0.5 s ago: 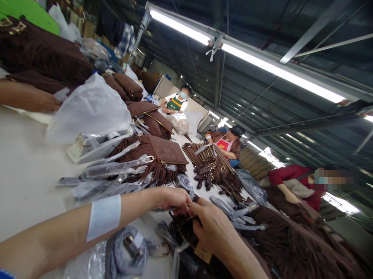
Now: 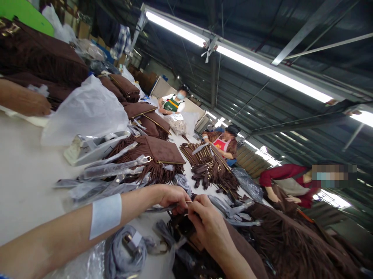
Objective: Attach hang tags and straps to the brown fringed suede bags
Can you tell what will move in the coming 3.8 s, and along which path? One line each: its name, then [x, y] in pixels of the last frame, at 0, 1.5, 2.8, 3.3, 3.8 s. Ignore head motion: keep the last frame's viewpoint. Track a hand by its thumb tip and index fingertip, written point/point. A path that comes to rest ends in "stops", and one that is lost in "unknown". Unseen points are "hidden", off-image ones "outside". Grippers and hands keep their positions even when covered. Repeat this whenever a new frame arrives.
brown paper hang tag: [197, 242] [206, 241] [204, 218] [188, 198] hidden
left hand: [184, 210]/[187, 211] [195, 198]/[194, 200] [188, 198]/[194, 193] unknown
right hand: [193, 214]/[189, 217] [191, 201]/[193, 211] [209, 213]/[203, 205] [192, 206]/[187, 197] [189, 206]/[183, 207]

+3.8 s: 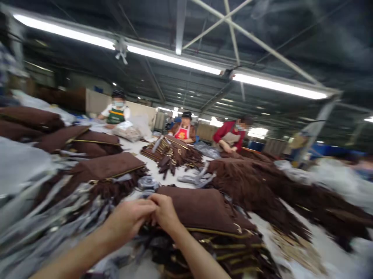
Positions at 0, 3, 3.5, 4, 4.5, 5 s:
coiled strap in plastic sleeve: outside outside [97, 270] [98, 262] stops
left hand: [139, 210]/[150, 212] outside outside outside outside outside
right hand: [144, 203]/[140, 208] [176, 273]/[171, 278] [163, 264]/[162, 274] [144, 274]/outside outside outside

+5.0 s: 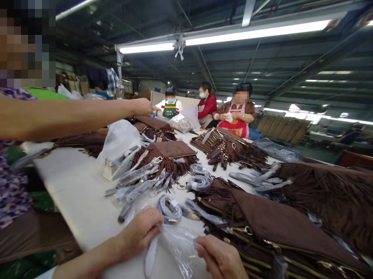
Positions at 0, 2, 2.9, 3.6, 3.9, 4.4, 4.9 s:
brown fringed suede bag: [277, 223] [277, 223] [277, 223] [277, 223] [277, 223] [279, 221] [271, 215]
coiled strap in plastic sleeve: [170, 209] [179, 209] [183, 216] [180, 222] [203, 201] hidden hidden
clear plastic wrapper: [178, 246] [135, 204] [135, 204] [135, 204] hidden hidden hidden
left hand: [158, 227]/[162, 229] [188, 203]/[200, 190] [188, 197]/[190, 202] [194, 192]/[192, 199] [215, 176]/[211, 187] [264, 240]/[272, 233] [243, 209]/[245, 214]
right hand: [200, 245]/[195, 251] [201, 194]/[201, 200] [200, 196]/[205, 201] [198, 199]/[195, 198] [211, 186]/[203, 187] [313, 268]/outside [314, 264]/[317, 276]

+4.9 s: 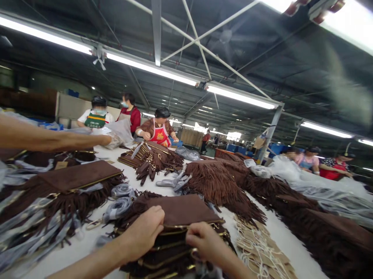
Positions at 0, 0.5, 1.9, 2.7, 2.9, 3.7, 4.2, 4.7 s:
coiled strap in plastic sleeve: hidden hidden [177, 270] [178, 271] [179, 273] [170, 257] [171, 257] [173, 264]
left hand: [154, 221]/[155, 225] [150, 215]/[154, 218] [151, 221]/[152, 223] [145, 233]/[154, 233] [148, 235]/[154, 236] [166, 215]/[161, 217] [167, 226]/[166, 231] [165, 229]/[165, 234]
right hand: [195, 237]/[196, 244] [189, 246]/[188, 259] [164, 238]/[162, 247] [163, 238]/[160, 246] [160, 237]/[156, 246] [175, 226]/[175, 212] [174, 224]/[174, 221] [172, 227]/[176, 223]

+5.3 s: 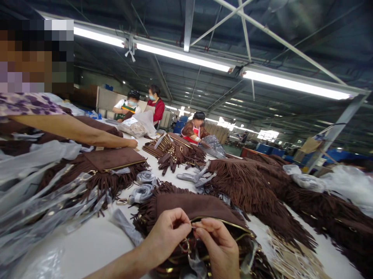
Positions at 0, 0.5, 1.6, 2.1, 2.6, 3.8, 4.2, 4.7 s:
brown fringed suede bag: [198, 211] [198, 210] [201, 212] [204, 212] [200, 208] [188, 212] [193, 218] [189, 215]
coiled strap in plastic sleeve: [196, 270] [195, 274] outside hidden hidden hidden hidden hidden
left hand: [189, 228]/[188, 231] [188, 227]/[188, 231] [187, 227]/[190, 230] [178, 206]/[181, 212] [182, 211]/[189, 215] [217, 242]/[225, 236] [259, 264]/[256, 254] [255, 237]/[260, 235]
right hand: [196, 229]/[201, 225] [197, 229]/[201, 225] [203, 243]/[204, 234] unknown

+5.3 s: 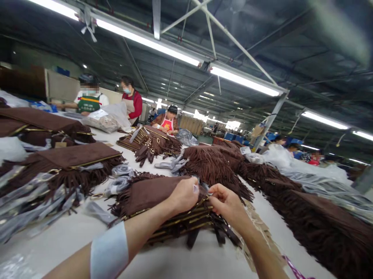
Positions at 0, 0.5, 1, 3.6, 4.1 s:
brown fringed suede bag: [157, 192] [149, 197] [172, 190] [98, 155] [98, 155]
brown paper hang tag: hidden hidden hidden [262, 264] [235, 223]
brown fringed suede bag: hidden hidden hidden [163, 188] [173, 193]
left hand: [194, 193]/[198, 196] [182, 192]/[186, 190] [184, 189]/[186, 185] [130, 199]/[127, 202] [126, 198]/[129, 207]
right hand: [211, 200]/[210, 199] [203, 188]/[204, 190] unknown

